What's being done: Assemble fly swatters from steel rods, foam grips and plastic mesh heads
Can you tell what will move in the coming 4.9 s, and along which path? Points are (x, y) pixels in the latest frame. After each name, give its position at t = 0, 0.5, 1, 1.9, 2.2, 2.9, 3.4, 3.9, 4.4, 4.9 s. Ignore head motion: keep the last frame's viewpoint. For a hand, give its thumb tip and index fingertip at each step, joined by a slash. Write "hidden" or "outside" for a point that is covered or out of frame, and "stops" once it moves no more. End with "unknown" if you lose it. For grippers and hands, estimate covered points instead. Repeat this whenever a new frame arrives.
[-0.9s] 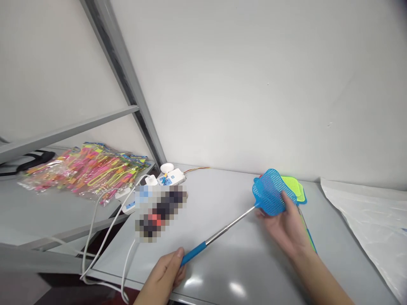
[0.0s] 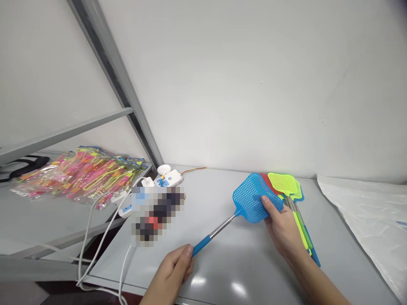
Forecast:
blue fly swatter: (242, 210) (245, 189) (215, 204) (290, 193) (285, 192) (257, 194) (216, 193) stops
bunch of multicolored fly swatters: (293, 206) (293, 206) (293, 206) (293, 206) (293, 206) (257, 208) (219, 199) (222, 195) stops
left hand: (194, 246)/(185, 273) (239, 254)/(241, 263) (197, 207)/(202, 205) (284, 220)/(282, 208) (277, 227)/(275, 218) (259, 237)/(256, 226) (233, 242)/(230, 222) (229, 259)/(225, 225) (223, 253)/(223, 228) (198, 247)/(190, 214)
right hand: (265, 197)/(259, 189) (234, 223)/(228, 221) (240, 225)/(235, 216) (305, 222)/(305, 228) (294, 214)/(302, 216) (269, 225)/(265, 201) (243, 205)/(229, 188) (249, 253)/(255, 224) unknown

